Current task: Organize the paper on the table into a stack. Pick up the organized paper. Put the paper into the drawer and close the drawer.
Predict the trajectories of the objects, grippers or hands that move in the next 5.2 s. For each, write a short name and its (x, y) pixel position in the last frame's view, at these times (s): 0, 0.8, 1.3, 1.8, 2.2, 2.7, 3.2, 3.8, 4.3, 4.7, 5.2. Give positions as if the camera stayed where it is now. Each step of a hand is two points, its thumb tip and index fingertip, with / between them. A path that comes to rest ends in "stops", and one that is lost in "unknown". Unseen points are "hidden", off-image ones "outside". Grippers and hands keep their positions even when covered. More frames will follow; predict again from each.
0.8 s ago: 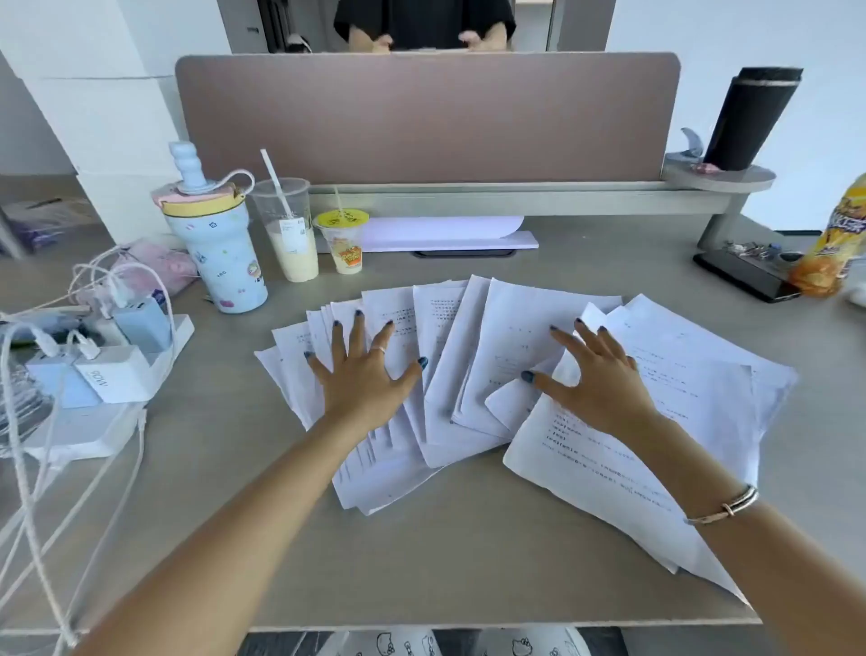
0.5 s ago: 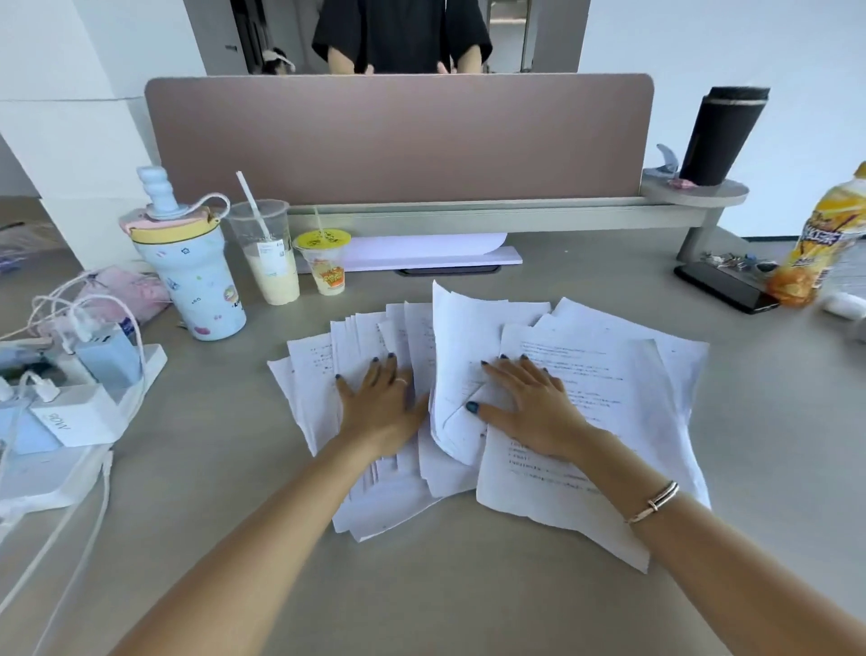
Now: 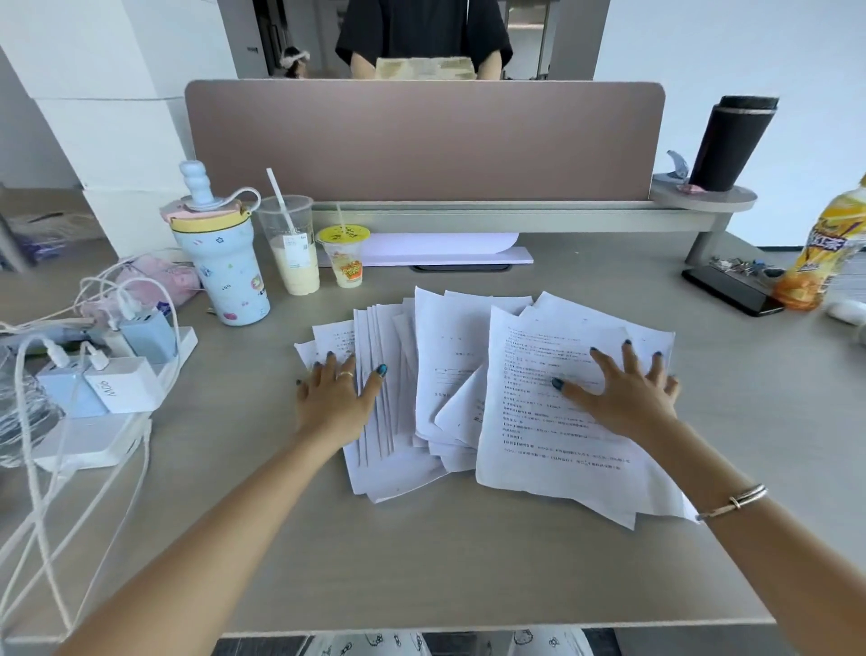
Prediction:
stack of printed white papers: (494, 395) (503, 399) (497, 372) (534, 226) (525, 281) (528, 269) (533, 298) (556, 283) (756, 307) outside outside
left hand: (376, 370)/(349, 355) (448, 357)/(427, 340) (437, 358)/(414, 299) (453, 256)/(428, 205) (490, 303)/(463, 258) (495, 317)/(457, 281) (506, 345)/(486, 314) (522, 360)/(507, 340) (700, 358)/(678, 330) outside outside
right hand: (558, 384)/(592, 352) (530, 378)/(560, 342) (540, 373)/(581, 319) (604, 244)/(637, 214) (584, 297)/(616, 250) (567, 334)/(590, 289) (575, 338)/(589, 323) (589, 386)/(595, 370) outside outside outside

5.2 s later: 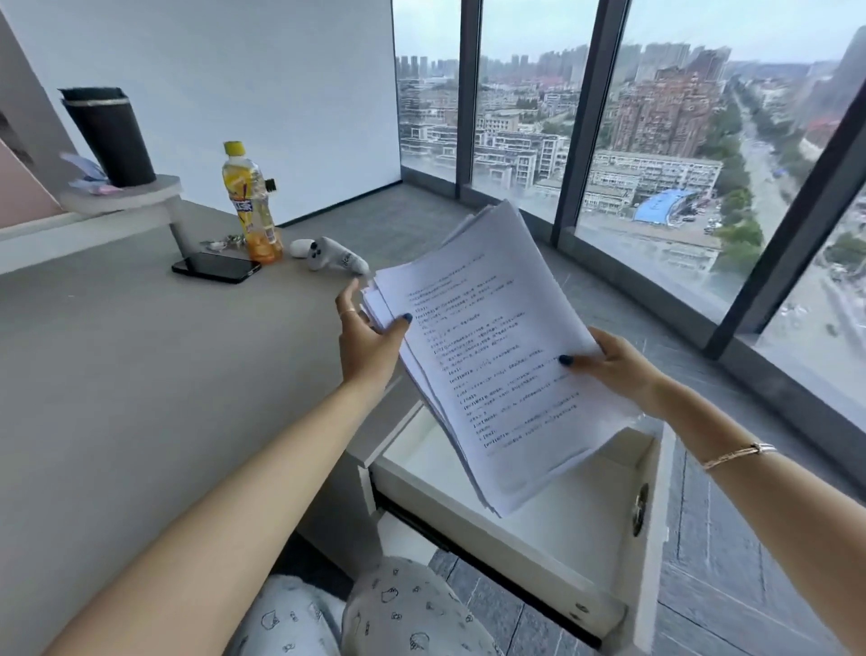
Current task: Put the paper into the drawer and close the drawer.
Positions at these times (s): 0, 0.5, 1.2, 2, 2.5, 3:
stack of printed white papers: (494, 354) (535, 453) (446, 437) (446, 437) (446, 437) hidden
light grey desk drawer: (528, 514) (528, 514) (528, 514) (467, 444) (454, 441) (430, 421)
left hand: (407, 317)/(361, 282) (442, 325)/(427, 314) (445, 322)/(434, 329) (435, 311)/(426, 316) (430, 307)/(429, 322) (432, 311)/(421, 328)
right hand: (562, 360)/(554, 337) (584, 428)/(567, 404) (571, 453)/(571, 419) (481, 407)/(482, 398) (474, 468)/(500, 381) (412, 441)/(450, 393)

